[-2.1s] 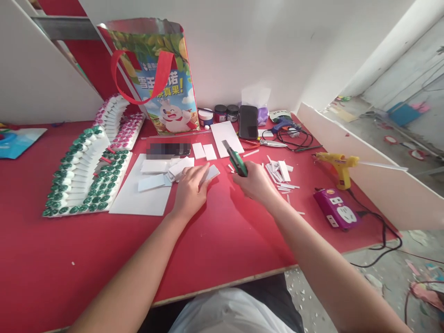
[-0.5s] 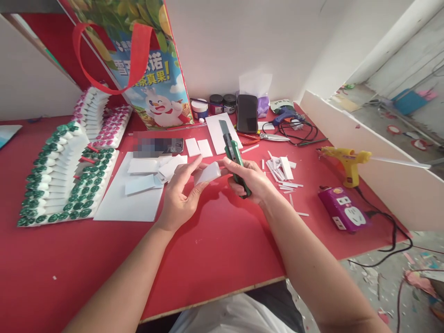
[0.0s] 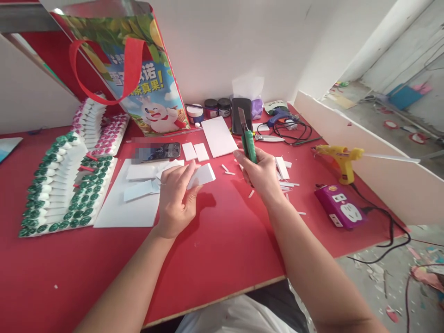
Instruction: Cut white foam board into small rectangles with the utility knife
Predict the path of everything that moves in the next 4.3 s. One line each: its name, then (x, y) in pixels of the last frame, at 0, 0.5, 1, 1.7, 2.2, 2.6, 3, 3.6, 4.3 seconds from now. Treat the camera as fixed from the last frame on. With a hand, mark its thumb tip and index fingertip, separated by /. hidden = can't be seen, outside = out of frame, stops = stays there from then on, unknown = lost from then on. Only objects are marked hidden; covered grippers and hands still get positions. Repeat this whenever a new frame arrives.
green utility knife: (248, 142) (224, 157) (224, 157) (226, 156) stops
small white foam rectangle: (203, 176) (200, 171) (210, 182) (207, 174) stops
left hand: (200, 184)/(199, 160) (205, 180)/(194, 154) (201, 181)/(207, 171) (201, 181)/(199, 164) (208, 188)/(204, 168) (208, 187)/(203, 167) (207, 185)/(202, 167) stops
right hand: (233, 152)/(235, 155) (204, 171)/(212, 173) (210, 177)/(213, 174) (211, 168)/(225, 174) (214, 166)/(218, 165) (212, 166)/(219, 167) (211, 166)/(219, 167) (211, 168)/(219, 167) (211, 170)/(216, 167)

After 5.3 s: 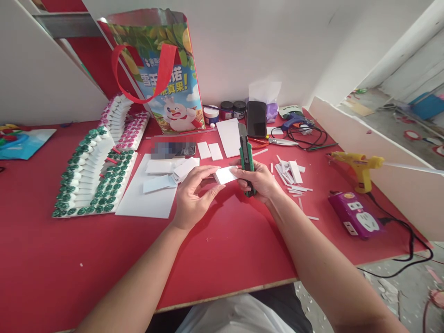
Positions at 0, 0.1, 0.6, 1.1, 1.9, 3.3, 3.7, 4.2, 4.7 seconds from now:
green utility knife: (246, 156) (248, 156) (246, 155) (248, 156) (235, 165) (229, 175) (227, 176) (237, 176) (237, 176)
small white foam rectangle: (225, 175) (226, 175) (224, 177) (227, 176) (225, 185) (219, 187) (217, 188) (228, 187) (227, 186)
left hand: (224, 186)/(221, 169) (224, 186)/(219, 166) (218, 177)/(217, 168) (217, 178)/(219, 170) (223, 189)/(225, 186) (219, 190)/(220, 183) (207, 193)/(211, 191) (216, 192)/(217, 190) (213, 189)/(216, 180)
right hand: (231, 169)/(233, 167) (232, 169)/(235, 166) (230, 169)/(232, 167) (232, 170)/(235, 166) (226, 181)/(227, 176) (229, 190)/(233, 189) (229, 190)/(230, 188) (237, 191)/(241, 187) (238, 191)/(242, 187)

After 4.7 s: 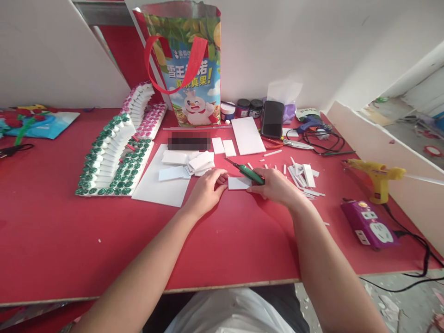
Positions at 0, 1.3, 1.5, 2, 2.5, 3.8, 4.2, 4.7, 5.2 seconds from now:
green utility knife: (250, 174) (249, 174) (250, 174) (246, 175) (246, 175) hidden (266, 160) (260, 168) (260, 167)
small white foam rectangle: (239, 183) (240, 185) (243, 184) (240, 184) (241, 184) (245, 178) (246, 174) (243, 177) (243, 177)
left hand: (225, 184)/(229, 176) (236, 190)/(238, 185) (239, 186)/(242, 187) (237, 187)/(244, 187) (236, 186)/(246, 187) (239, 182)/(246, 171) (244, 182)/(248, 161) (237, 173)/(245, 166) (241, 182)/(243, 166)

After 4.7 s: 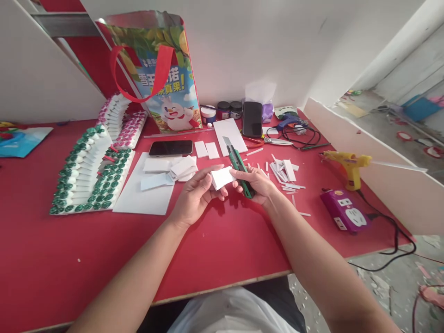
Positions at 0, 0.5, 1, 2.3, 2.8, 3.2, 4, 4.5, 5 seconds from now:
small white foam rectangle: (222, 178) (222, 178) (221, 178) (221, 176) (219, 178) (216, 180) (222, 190) stops
left hand: (213, 174)/(222, 167) (218, 182)/(221, 167) (218, 183)/(222, 168) (218, 184)/(220, 165) (216, 177)/(215, 165) (212, 180)/(212, 171) (218, 190)/(221, 190) stops
right hand: (228, 171)/(233, 176) (228, 171)/(230, 175) (228, 170)/(229, 174) (227, 169)/(230, 173) (224, 170)/(231, 173) (227, 166)/(233, 176) (227, 184)/(233, 180) (227, 183)/(232, 180) (229, 176)/(239, 178)

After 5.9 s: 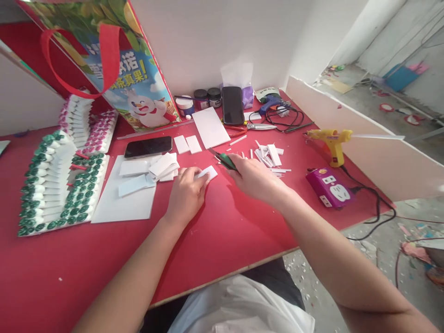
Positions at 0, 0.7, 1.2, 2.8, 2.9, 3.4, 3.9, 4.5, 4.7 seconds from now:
green utility knife: (226, 161) (220, 169) (220, 171) (243, 170) (241, 170) (242, 169) (235, 165) (210, 168) (217, 158)
small white foam rectangle: (207, 173) (206, 173) (206, 173) (210, 175) (208, 174) (185, 166) (173, 158) (161, 152) (220, 194)
small white foam rectangle: hidden hidden hidden hidden hidden (203, 180) (203, 180) (205, 180) (206, 171)
left hand: (206, 179)/(211, 176) (203, 178)/(212, 175) (204, 178)/(210, 175) (204, 182)/(211, 168) (204, 181)/(210, 169) (187, 170)/(185, 157) (172, 165)/(170, 148) (159, 172)/(155, 146) (205, 204)/(214, 182)
right hand: (233, 169)/(230, 168) (230, 179)/(221, 171) (234, 180)/(227, 177) (243, 182)/(240, 177) (242, 183)/(239, 173) (241, 181)/(239, 176) (230, 180)/(238, 178) (212, 185)/(217, 179) (209, 177)/(217, 172)

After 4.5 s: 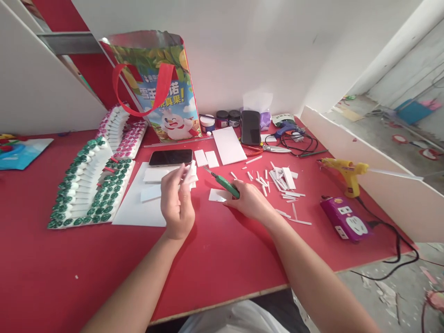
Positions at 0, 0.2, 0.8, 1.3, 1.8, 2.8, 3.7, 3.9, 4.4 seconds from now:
green utility knife: (226, 185) (234, 176) (210, 152) (245, 160) (233, 174) (241, 164) (238, 170) (239, 170) (237, 174)
small white foam rectangle: (192, 169) (245, 215) (236, 212) (190, 176) (197, 181) (200, 168) (216, 184) (217, 184) (212, 187)
small white foam rectangle: (219, 195) (221, 186) (201, 196) (201, 196) (201, 196) (201, 196) hidden hidden hidden
small white foam rectangle: (212, 159) (212, 159) (209, 159) (223, 170) (216, 184) (217, 184) (219, 184) (220, 184) (217, 189)
left hand: (187, 186)/(189, 164) (226, 222)/(242, 204) (221, 222)/(238, 205) (189, 179)/(195, 168) (208, 183)/(205, 177) (198, 181)/(201, 169) (214, 191)/(217, 174) (215, 191)/(219, 174) (216, 191)/(214, 173)
right hand: (227, 202)/(232, 196) (225, 194)/(232, 189) (207, 165)/(217, 157) (232, 179)/(236, 168) (227, 189)/(230, 177) (228, 180)/(234, 181) (224, 181)/(229, 187) (226, 182)/(228, 184) (223, 186)/(224, 182)

